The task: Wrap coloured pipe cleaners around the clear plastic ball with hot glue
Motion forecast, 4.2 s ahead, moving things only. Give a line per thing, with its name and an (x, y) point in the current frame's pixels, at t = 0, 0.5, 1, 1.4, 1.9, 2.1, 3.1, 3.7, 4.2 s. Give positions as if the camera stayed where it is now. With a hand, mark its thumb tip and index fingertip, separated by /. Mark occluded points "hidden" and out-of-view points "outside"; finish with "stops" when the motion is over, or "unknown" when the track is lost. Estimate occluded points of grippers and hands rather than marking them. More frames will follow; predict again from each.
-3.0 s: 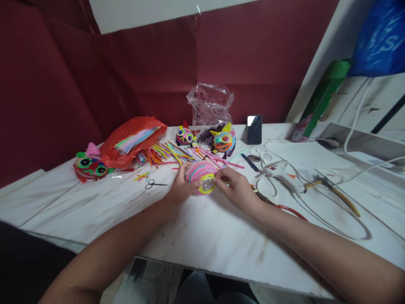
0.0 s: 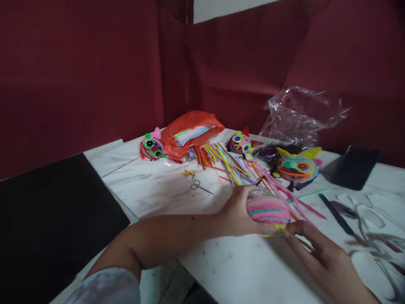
plastic ball wrapped in pink pipe cleaners: (268, 212) (268, 213) (265, 211) (263, 209) (255, 191) (260, 193) (255, 189) (258, 191) (259, 193)
white hot glue gun: (386, 245) (386, 245) (386, 245) (386, 245) (386, 245) (386, 245) outside (338, 240) (340, 243)
yellow pipe cleaner: (279, 227) (283, 229) (278, 226) (280, 217) (277, 180) (281, 183) (280, 179) (280, 188) (282, 190)
left hand: (283, 238)/(259, 190) (279, 235)/(258, 189) (275, 230)/(258, 191) (271, 219)/(254, 188) (259, 186)/(248, 177) (260, 187)/(249, 177) (256, 185)/(246, 175) (259, 192)/(247, 176) (260, 192)/(247, 177)
right hand: (286, 234)/(287, 237) (281, 234)/(284, 237) (283, 229)/(291, 240) (296, 225)/(288, 224) outside outside outside/(390, 250) (327, 255)/(308, 250) (332, 259)/(315, 253)

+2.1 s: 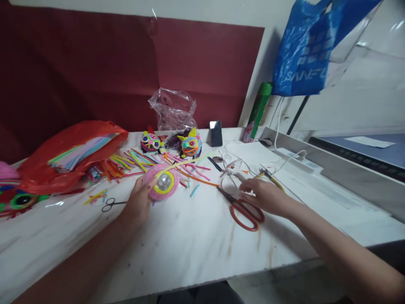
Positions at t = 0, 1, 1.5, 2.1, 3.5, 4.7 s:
white hot glue gun: (238, 177) (230, 164) (199, 186) (201, 187) (202, 188) (200, 190)
right hand: (240, 191)/(241, 194) (229, 172)/(224, 174) (195, 199)/(193, 202) (198, 199)/(196, 201) (201, 199)/(199, 204) (198, 202)/(197, 205)

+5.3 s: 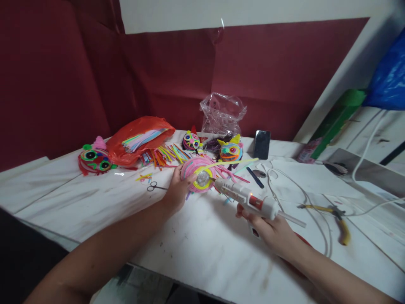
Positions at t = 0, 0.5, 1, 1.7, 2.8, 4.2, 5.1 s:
plastic ball wrapped in pink pipe cleaners: (198, 173) (196, 173) (197, 175) (204, 181) (210, 184) stops
white hot glue gun: (249, 199) (263, 187) (269, 184) (276, 198) stops
yellow pipe cleaner: (212, 166) (211, 161) (210, 162) (217, 183) (218, 185) (217, 186) (216, 189)
left hand: (196, 174)/(189, 164) (193, 171)/(188, 163) (196, 172)/(190, 165) (206, 187)/(193, 168) (212, 192)/(199, 171) stops
right hand: (243, 210)/(237, 213) (253, 193)/(249, 193) (270, 193)/(273, 190) (224, 186)/(221, 186) (222, 188)/(227, 193) (222, 191)/(225, 195) (219, 193)/(222, 196)

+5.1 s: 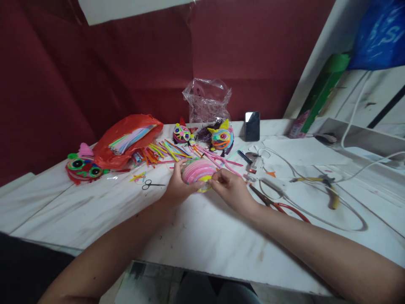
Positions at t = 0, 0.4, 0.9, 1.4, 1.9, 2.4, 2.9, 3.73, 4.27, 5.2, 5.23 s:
left hand: (204, 184)/(187, 161) (202, 180)/(187, 162) (205, 185)/(189, 160) (200, 186)/(185, 156) (204, 192)/(196, 166) (198, 179)/(177, 154) (202, 182)/(185, 158) (199, 176)/(190, 162) (204, 180)/(192, 166) unknown
right hand: (211, 181)/(214, 184) (212, 180)/(215, 183) (211, 183)/(214, 186) (215, 175)/(218, 173) (203, 188)/(207, 162) (216, 177)/(212, 175) (213, 181)/(214, 186) (214, 180)/(217, 185) (216, 177)/(214, 178) (214, 186)/(199, 181) (214, 186)/(199, 181)

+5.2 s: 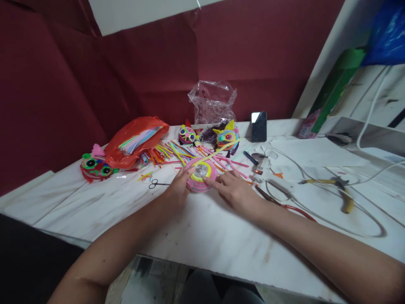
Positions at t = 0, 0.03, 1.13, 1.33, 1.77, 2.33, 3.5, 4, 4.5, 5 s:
plastic ball wrapped in pink pipe cleaners: hidden hidden (194, 170) (194, 174) (195, 177) (200, 186) (208, 183) (207, 181) (201, 173) (202, 175)
white hot glue gun: (275, 178) (275, 178) (275, 178) (275, 178) (275, 178) (275, 178) (275, 178) (270, 170) (263, 177) (249, 192)
yellow pipe cleaner: hidden hidden (190, 143) (196, 152) (201, 159) (211, 174) (217, 164) (213, 162) (204, 153) (210, 161)
right hand: (219, 186)/(204, 180) (219, 186)/(204, 181) (213, 195)/(216, 203) (211, 209)/(212, 211) (211, 209)/(209, 210) (212, 209)/(210, 210) (269, 172)/(274, 175) (272, 176)/(274, 177) (255, 183)/(245, 189) (241, 199)/(234, 198)

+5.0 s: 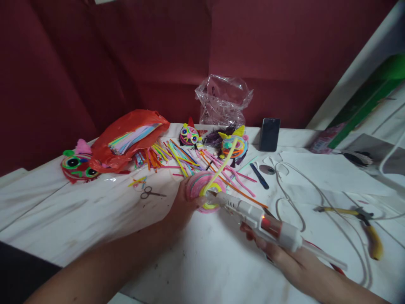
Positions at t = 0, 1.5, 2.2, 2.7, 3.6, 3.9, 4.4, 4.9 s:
right hand: (255, 237)/(242, 228) (256, 236)/(248, 239) (261, 234)/(252, 235) (262, 235)/(252, 238) (265, 235)/(255, 237) (260, 240)/(249, 236) (263, 235)/(254, 236) (258, 241)/(249, 240)

